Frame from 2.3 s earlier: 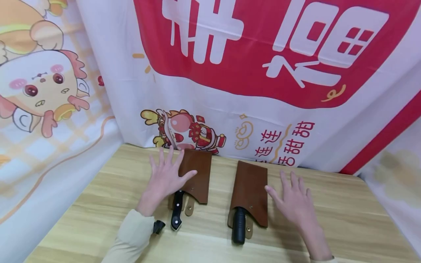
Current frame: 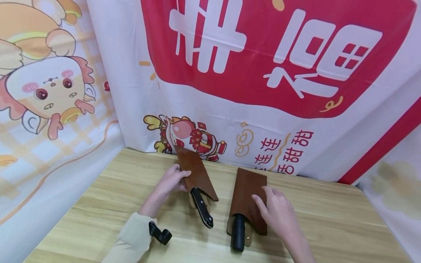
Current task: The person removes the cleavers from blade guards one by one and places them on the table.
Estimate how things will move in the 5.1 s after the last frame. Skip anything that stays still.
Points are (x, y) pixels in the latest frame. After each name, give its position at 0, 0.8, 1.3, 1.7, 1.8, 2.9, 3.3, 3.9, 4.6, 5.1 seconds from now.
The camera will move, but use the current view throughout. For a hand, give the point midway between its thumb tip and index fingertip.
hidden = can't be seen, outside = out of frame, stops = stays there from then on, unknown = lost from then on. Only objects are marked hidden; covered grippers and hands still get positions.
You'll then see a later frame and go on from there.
brown leather blade guard: (195, 174) (195, 159) (193, 155) (192, 156) (192, 157) (194, 164) (194, 165) (191, 165) (189, 163) (186, 159)
cleaver with riveted black handle: (200, 203) (207, 183) (214, 189) (217, 182) (218, 181) (228, 180) (231, 175) (231, 172) (229, 171) (226, 170)
left hand: (186, 171) (183, 161) (186, 164) (186, 162) (186, 163) (194, 168) (197, 169) (198, 171) (193, 168) (189, 165)
right hand: (255, 191) (250, 191) (248, 192) (247, 188) (246, 186) (239, 186) (242, 175) (245, 166) (244, 169) (247, 169)

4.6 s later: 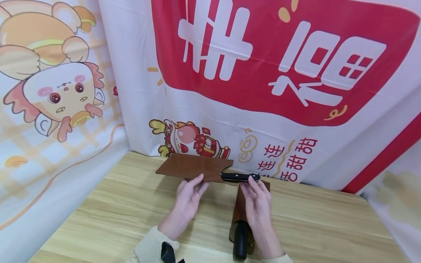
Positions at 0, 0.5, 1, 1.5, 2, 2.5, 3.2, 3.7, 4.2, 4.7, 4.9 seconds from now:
brown leather blade guard: (193, 167) (190, 164) (185, 160) (181, 157) (178, 156) (173, 153) (168, 150) (163, 147) (159, 146) (159, 147) (164, 149)
cleaver with riveted black handle: (234, 177) (230, 175) (234, 173) (234, 172) (235, 172) (235, 172) (236, 171) (230, 171) (225, 174) (226, 174) (229, 174)
left hand: (197, 173) (193, 170) (188, 165) (184, 164) (180, 162) (174, 159) (170, 157) (165, 156) (162, 154) (165, 155) (168, 156)
right hand: (248, 176) (251, 176) (257, 174) (260, 174) (263, 173) (266, 172) (267, 173) (261, 173) (254, 179) stops

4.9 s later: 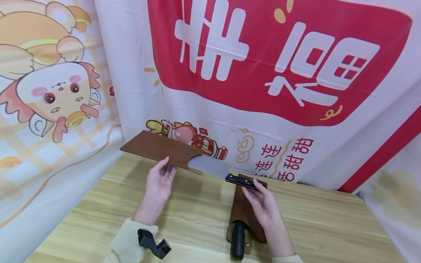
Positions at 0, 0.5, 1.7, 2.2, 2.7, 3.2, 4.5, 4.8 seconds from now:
brown leather blade guard: (160, 149) (158, 148) (142, 144) (147, 145) (150, 143) (164, 145) (176, 155) (180, 157)
cleaver with riveted black handle: (226, 175) (226, 175) (230, 165) (234, 156) (239, 160) (241, 162) (237, 169) (234, 174)
left hand: (165, 156) (160, 156) (146, 152) (147, 152) (145, 150) (147, 149) (158, 155) (162, 156)
right hand: (250, 179) (252, 179) (263, 180) (257, 179) (237, 189) (235, 189) (231, 193) (227, 194)

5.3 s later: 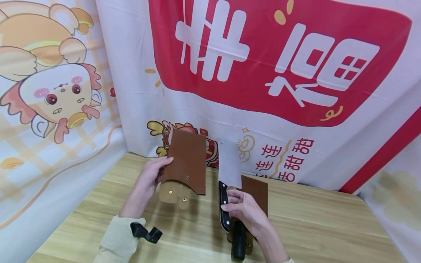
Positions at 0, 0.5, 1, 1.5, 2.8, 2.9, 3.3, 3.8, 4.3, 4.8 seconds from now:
brown leather blade guard: (185, 161) (182, 162) (179, 162) (180, 166) (181, 174) (181, 174) (181, 174) (181, 177) (181, 179) (181, 181)
cleaver with riveted black handle: (228, 178) (229, 180) (228, 181) (229, 183) (221, 193) (221, 193) (218, 195) (217, 195) stops
left hand: (169, 160) (167, 158) (163, 157) (165, 160) (168, 165) (168, 165) (168, 164) (169, 167) (170, 168) (171, 171)
right hand: (220, 197) (221, 197) (221, 196) (220, 199) (213, 209) (212, 209) (212, 209) (210, 211) (209, 212) (208, 213)

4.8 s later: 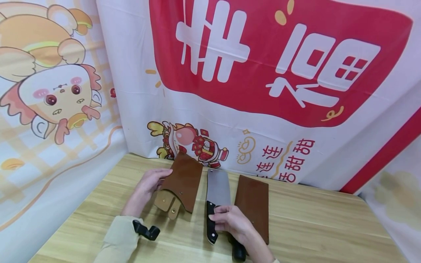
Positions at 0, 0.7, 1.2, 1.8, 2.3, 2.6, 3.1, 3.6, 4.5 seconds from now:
brown leather blade guard: (182, 183) (181, 186) (182, 189) stops
left hand: (171, 172) (169, 178) (166, 185) (162, 188) (167, 178) (174, 178) (190, 175) (205, 177) (224, 183)
right hand: (209, 215) (205, 221) (202, 219) (203, 217) (215, 207) (227, 208) (238, 206) (244, 208) (249, 210)

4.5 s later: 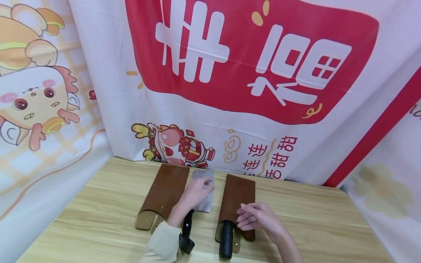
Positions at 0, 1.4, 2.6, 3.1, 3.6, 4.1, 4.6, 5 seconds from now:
brown leather blade guard: (238, 199) (238, 199) (238, 199) (238, 200) (236, 195) (234, 186) (227, 182) (224, 179)
cleaver with ribbed round black handle: (226, 240) (226, 240) (226, 240) (225, 240) (227, 235) (230, 227) (235, 223) (238, 214)
left hand: (211, 183) (221, 194) (224, 200) (226, 204) (224, 197) (222, 186) (212, 177) (209, 177)
right hand: (235, 208) (233, 223) (226, 232) (224, 234) (226, 229) (229, 222) (231, 217) (235, 209)

